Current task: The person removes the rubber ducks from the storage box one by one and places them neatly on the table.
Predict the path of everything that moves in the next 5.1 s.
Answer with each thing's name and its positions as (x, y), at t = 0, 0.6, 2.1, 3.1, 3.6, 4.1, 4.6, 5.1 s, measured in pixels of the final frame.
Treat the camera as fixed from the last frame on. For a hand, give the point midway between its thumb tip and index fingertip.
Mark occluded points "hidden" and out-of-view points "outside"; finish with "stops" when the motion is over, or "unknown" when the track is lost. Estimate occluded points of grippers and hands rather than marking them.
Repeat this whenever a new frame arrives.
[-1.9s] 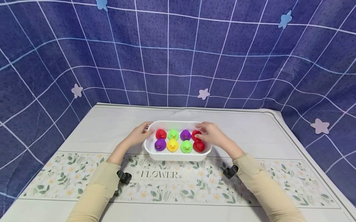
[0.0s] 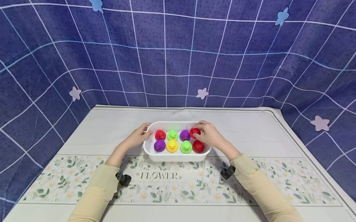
red rubber duck: (195, 133) (200, 130) (214, 130) (214, 135) stops
right hand: (189, 131) (195, 128) (210, 128) (211, 133) (211, 134) (211, 134) (212, 128) (203, 126)

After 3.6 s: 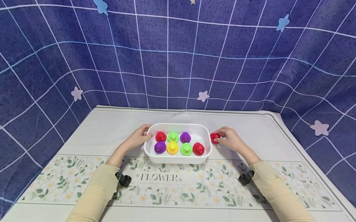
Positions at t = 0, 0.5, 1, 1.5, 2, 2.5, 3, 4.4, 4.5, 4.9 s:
right hand: (211, 137) (211, 136) (212, 131) (204, 128) (195, 129) (188, 131) (183, 134) (183, 137) stops

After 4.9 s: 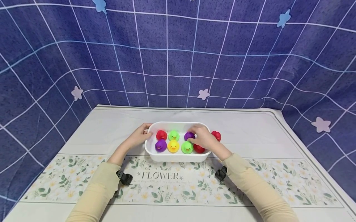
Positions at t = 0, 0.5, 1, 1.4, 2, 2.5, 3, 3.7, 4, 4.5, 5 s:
purple rubber duck: (189, 137) (189, 137) (189, 134) (191, 131) (197, 131) (204, 128) (211, 128) (221, 129) (225, 130) (227, 133) (227, 135)
right hand: (184, 136) (184, 136) (183, 133) (186, 130) (193, 130) (201, 127) (208, 127) (219, 128) (223, 129) (225, 132) (226, 134)

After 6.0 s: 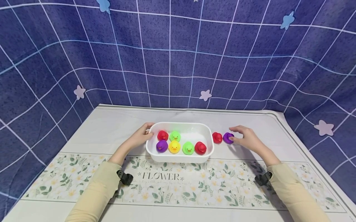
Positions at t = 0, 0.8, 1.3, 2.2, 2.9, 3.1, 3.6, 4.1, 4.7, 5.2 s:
right hand: (226, 133) (205, 127) (193, 129) (176, 131) (170, 134) (170, 135) (172, 136) (173, 135) (173, 136) (176, 134)

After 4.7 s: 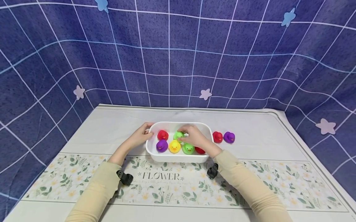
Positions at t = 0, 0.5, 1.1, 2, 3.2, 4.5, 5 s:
green rubber duck: (179, 136) (181, 135) (183, 133) (195, 131) (210, 128) (226, 129) (232, 129)
right hand: (173, 135) (176, 133) (179, 131) (190, 130) (207, 127) (223, 127) (229, 127)

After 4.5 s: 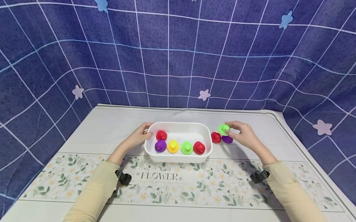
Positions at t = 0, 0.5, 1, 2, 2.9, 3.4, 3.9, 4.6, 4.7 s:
green rubber duck: (224, 129) (230, 130) (235, 131) (240, 137) stops
right hand: (222, 127) (228, 128) (233, 129) (238, 134) (238, 135) (232, 131) (217, 129) (199, 127) (197, 127)

